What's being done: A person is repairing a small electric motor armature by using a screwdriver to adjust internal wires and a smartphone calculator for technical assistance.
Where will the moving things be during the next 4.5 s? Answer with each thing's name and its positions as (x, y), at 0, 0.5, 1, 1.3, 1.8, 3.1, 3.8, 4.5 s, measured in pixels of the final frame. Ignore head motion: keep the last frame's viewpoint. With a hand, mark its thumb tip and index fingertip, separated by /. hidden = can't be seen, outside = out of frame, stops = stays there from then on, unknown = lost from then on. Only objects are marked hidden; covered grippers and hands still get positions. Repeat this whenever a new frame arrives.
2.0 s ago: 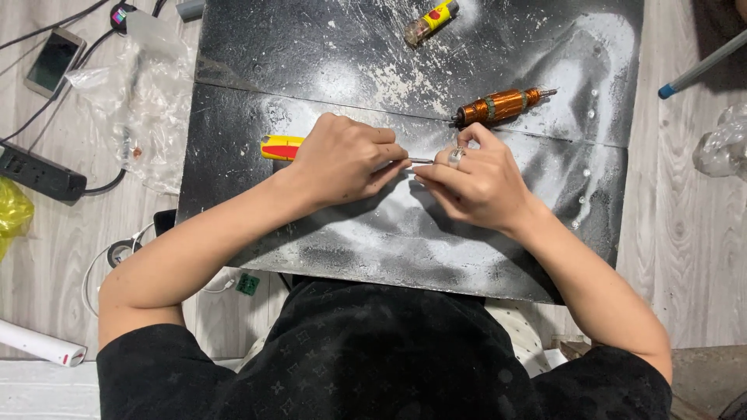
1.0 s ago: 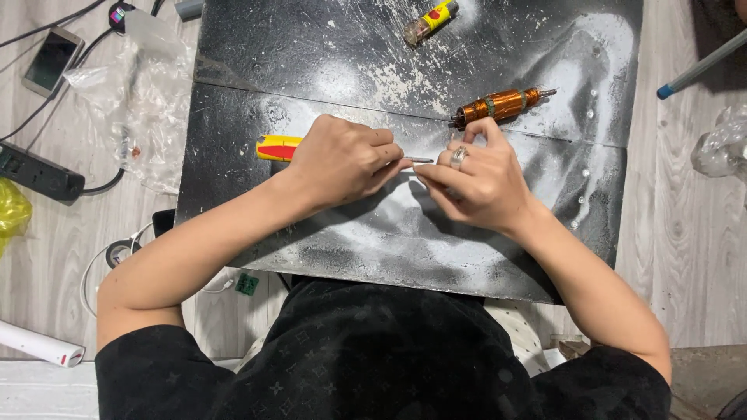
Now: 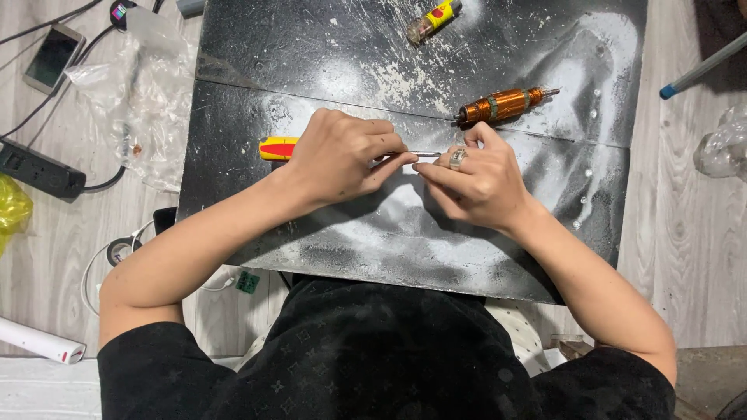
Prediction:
yellow and red screwdriver: (289, 148) (289, 149) (294, 153) (300, 147) (292, 152) (293, 151) (297, 170) (297, 174)
left hand: (405, 151)/(394, 156) (396, 153)/(383, 160) (412, 165)/(401, 166) (414, 173)/(397, 175) (405, 157)/(392, 161) (406, 146)/(398, 156) (413, 165)/(414, 167) (412, 188)/(413, 170)
right hand: (426, 173)/(425, 175) (426, 169)/(430, 173) (431, 163)/(428, 165) (434, 155)/(431, 157) (431, 170)/(432, 176) (425, 171)/(423, 175) (422, 171)/(423, 179) (419, 173)/(425, 171)

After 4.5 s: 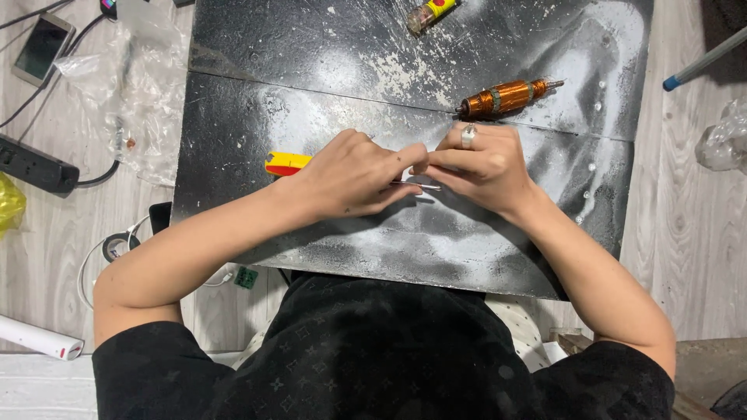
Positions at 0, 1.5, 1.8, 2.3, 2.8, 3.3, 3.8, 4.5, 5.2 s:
yellow and red screwdriver: (295, 166) (292, 164) (288, 162) (288, 161) (285, 161) (286, 148) (296, 146) (302, 138) (296, 137)
left hand: (413, 182)/(414, 163) (403, 181)/(404, 181) (396, 164)/(398, 163) (400, 181)/(404, 184) (402, 160)/(408, 162) (399, 148)/(400, 148) (411, 159)/(417, 155) (412, 147)/(420, 143) (418, 133)/(422, 128)
right hand: (421, 166)/(427, 164) (427, 152)/(430, 155) (421, 172)/(424, 175) (428, 160)/(430, 162) (433, 167)/(434, 170) (432, 159)/(432, 165) (439, 146)/(433, 147) (436, 127)/(438, 133) (440, 139)/(442, 140)

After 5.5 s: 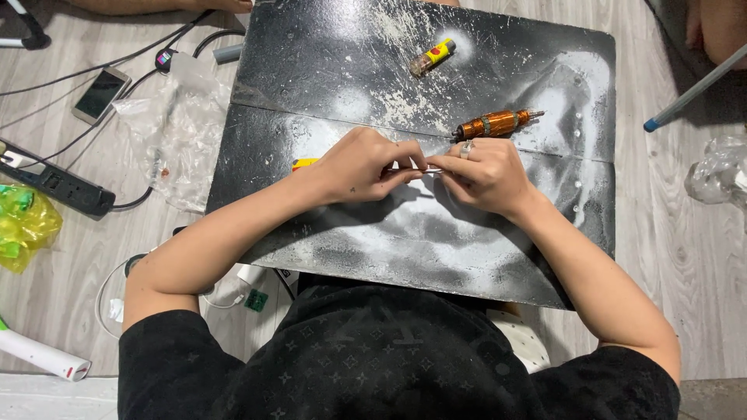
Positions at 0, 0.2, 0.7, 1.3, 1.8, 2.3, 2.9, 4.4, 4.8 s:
left hand: (413, 172)/(418, 167) (411, 177)/(417, 172) (411, 158)/(417, 151) (415, 172)/(418, 169) (415, 177)/(418, 174) (413, 177)/(416, 172) (411, 165)/(419, 158) (411, 168)/(415, 161) (407, 163)/(410, 161)

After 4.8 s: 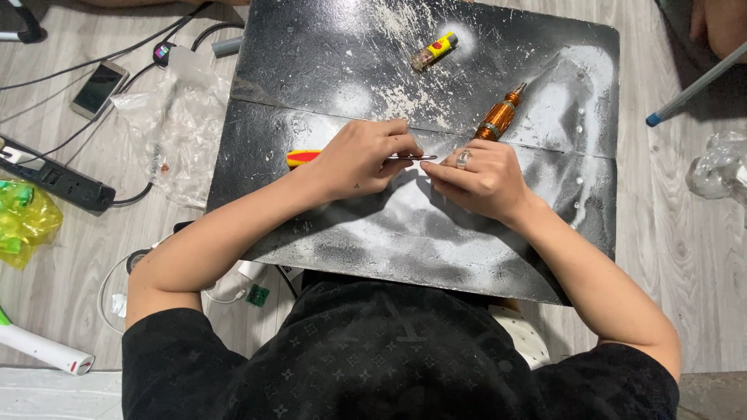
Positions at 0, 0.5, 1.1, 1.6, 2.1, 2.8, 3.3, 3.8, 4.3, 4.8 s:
left hand: (410, 160)/(412, 157) (413, 150)/(411, 153) (414, 152)/(416, 157) (410, 172)/(418, 158) (415, 153)/(417, 150) (408, 168)/(413, 156) (417, 170)/(420, 169) (409, 164)/(412, 158) (413, 175)/(418, 168) (406, 181)/(405, 181)
right hand: (436, 171)/(430, 170) (437, 169)/(431, 165) (433, 167)/(433, 168) (433, 156)/(435, 160) (433, 172)/(434, 174) (428, 164)/(428, 167) (437, 163)/(434, 167) (429, 168)/(430, 170) (429, 175)/(432, 178) (428, 167)/(430, 168)

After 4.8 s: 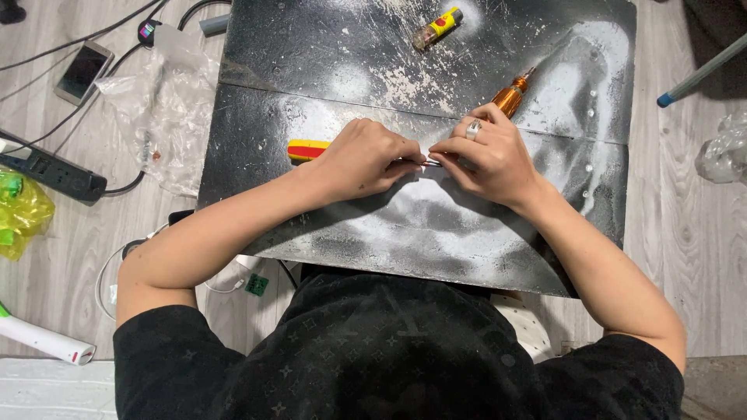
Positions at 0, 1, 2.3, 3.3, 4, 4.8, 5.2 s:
copper-orange motor armature: (505, 102) (505, 102) (501, 125) (504, 124) stops
left hand: (412, 165)/(410, 165) (418, 166)/(413, 166) (418, 157)/(412, 154) (419, 151)/(415, 152) (426, 164)/(418, 164) (421, 147)/(413, 149) (427, 147)/(424, 149)
right hand: (434, 150)/(437, 152) (440, 149)/(443, 149) (432, 171)/(435, 172) (435, 161)/(437, 164) (442, 153)/(442, 155) (439, 160)/(438, 160) (443, 152)/(441, 153)

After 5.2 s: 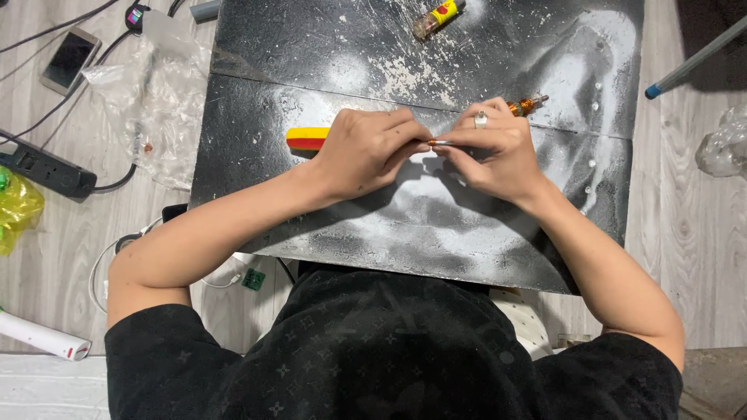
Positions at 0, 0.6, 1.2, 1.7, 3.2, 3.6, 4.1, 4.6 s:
yellow and red screwdriver: (313, 139) (309, 147) (303, 156) (302, 159) (305, 155) (305, 154) (309, 156) (316, 168)
left hand: (424, 138)/(421, 140) (416, 153)/(417, 151) (413, 143)/(417, 145) (408, 137)/(407, 150) (408, 154)/(415, 148) (415, 149)/(414, 151) (412, 173)/(413, 170) (411, 159)/(419, 153)
right hand: (441, 143)/(439, 144) (429, 138)/(434, 145) (427, 149)/(432, 152) (426, 149)/(432, 151) (428, 154)/(433, 154) (431, 153)/(435, 159) (430, 147)/(435, 146) (429, 146)/(434, 145)

